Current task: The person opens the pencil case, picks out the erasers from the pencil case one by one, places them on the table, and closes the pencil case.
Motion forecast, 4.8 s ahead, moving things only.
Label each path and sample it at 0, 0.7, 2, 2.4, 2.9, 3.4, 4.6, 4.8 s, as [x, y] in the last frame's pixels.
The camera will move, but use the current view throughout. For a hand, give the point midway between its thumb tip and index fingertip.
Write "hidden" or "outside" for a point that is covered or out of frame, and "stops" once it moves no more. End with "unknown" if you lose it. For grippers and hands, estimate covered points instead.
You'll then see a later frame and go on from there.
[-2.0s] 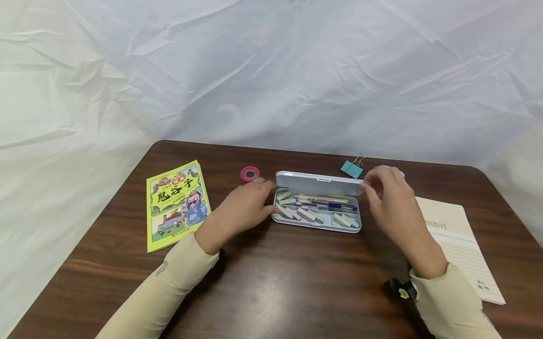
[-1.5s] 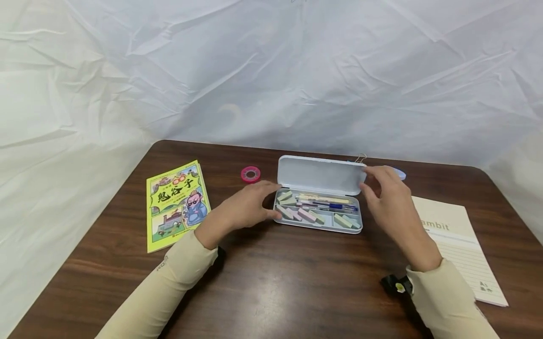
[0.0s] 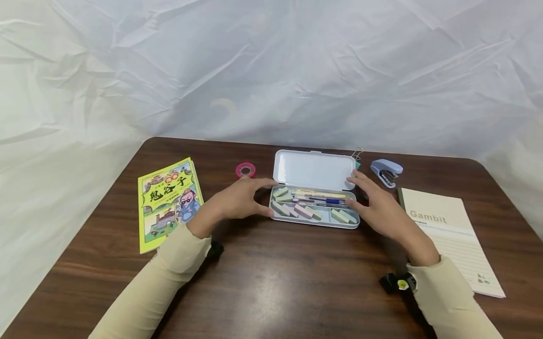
light blue eraser: [349, 217] [349, 217] [349, 217] [346, 216] [346, 212] [355, 205] [369, 205] [369, 206]
right hand: [349, 190] [350, 191] [351, 218] [351, 219] [353, 216] [363, 210] [377, 208] [375, 210]

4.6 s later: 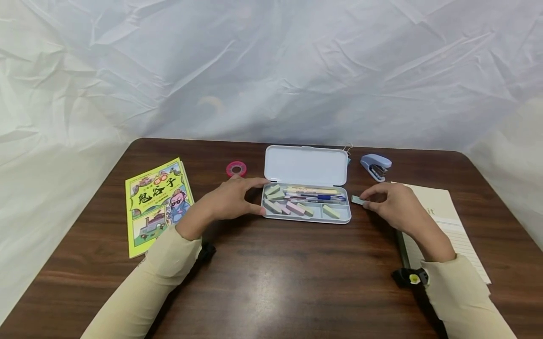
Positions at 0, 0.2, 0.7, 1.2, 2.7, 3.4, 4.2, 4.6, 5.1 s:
pale yellow eraser: [331, 213] [331, 213] [331, 213] [331, 213] [355, 197] [381, 199] [379, 205] stops
right hand: [368, 203] [366, 205] [365, 206] [361, 204] [363, 197] [389, 201] [385, 210] [385, 210] [372, 200]

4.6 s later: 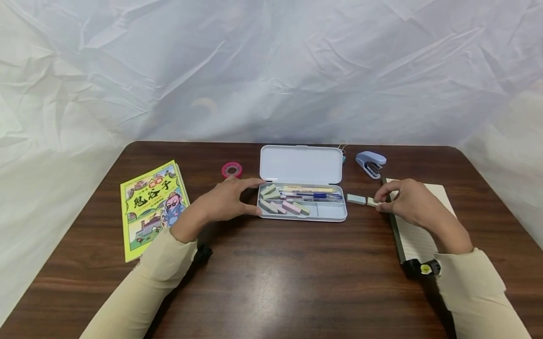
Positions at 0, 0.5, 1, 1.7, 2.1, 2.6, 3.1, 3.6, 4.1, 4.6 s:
pale green eraser: [301, 209] [301, 209] [301, 209] [301, 207] [306, 203] [341, 191] [357, 202] [355, 209] stops
right hand: [380, 207] [368, 197] [310, 208] [305, 209] [314, 206] [350, 195] [367, 206] [364, 212] [362, 215] [361, 217]

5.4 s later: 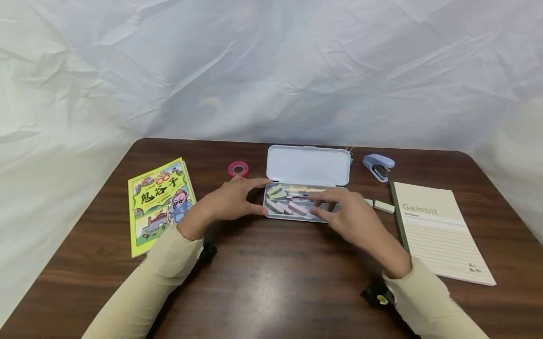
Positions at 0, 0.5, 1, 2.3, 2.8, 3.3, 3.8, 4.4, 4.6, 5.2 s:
pink eraser: [298, 208] [298, 208] [297, 207] [379, 203] [385, 213] [385, 216] [384, 219] stops
right hand: [312, 205] [302, 208] [303, 210] [388, 202] [397, 212] [399, 218] [396, 227] [397, 227] [395, 227] [304, 209]

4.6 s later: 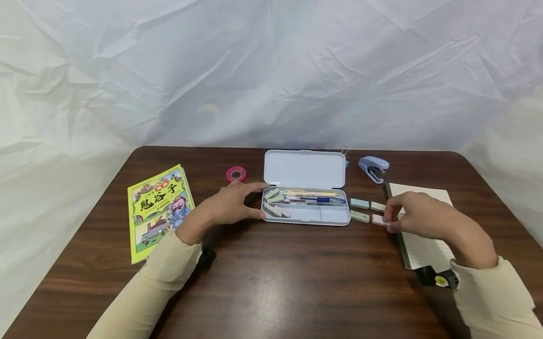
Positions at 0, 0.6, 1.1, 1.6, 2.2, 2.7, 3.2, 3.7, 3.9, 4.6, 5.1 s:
lilac eraser: [282, 212] [282, 212] [282, 212] [282, 212] [281, 210] [286, 207] [303, 202] [326, 201] [337, 204] [359, 225] [359, 228]
right hand: [391, 227] [301, 211] [289, 211] [286, 212] [285, 212] [294, 211] [312, 204] [336, 203] [349, 207] [369, 228] [367, 232]

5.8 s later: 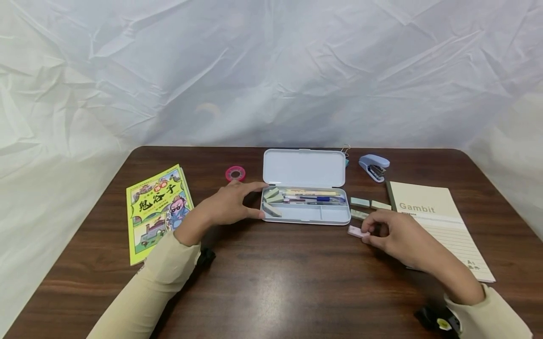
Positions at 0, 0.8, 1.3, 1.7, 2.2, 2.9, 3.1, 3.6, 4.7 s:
off-white eraser with dark sides: [272, 210] [272, 210] [272, 210] [272, 210] [271, 208] [282, 205] [289, 206] [327, 209] [382, 232]
right hand: [365, 240] [341, 226] [303, 214] [276, 211] [275, 211] [288, 210] [296, 210] [336, 213] [392, 238]

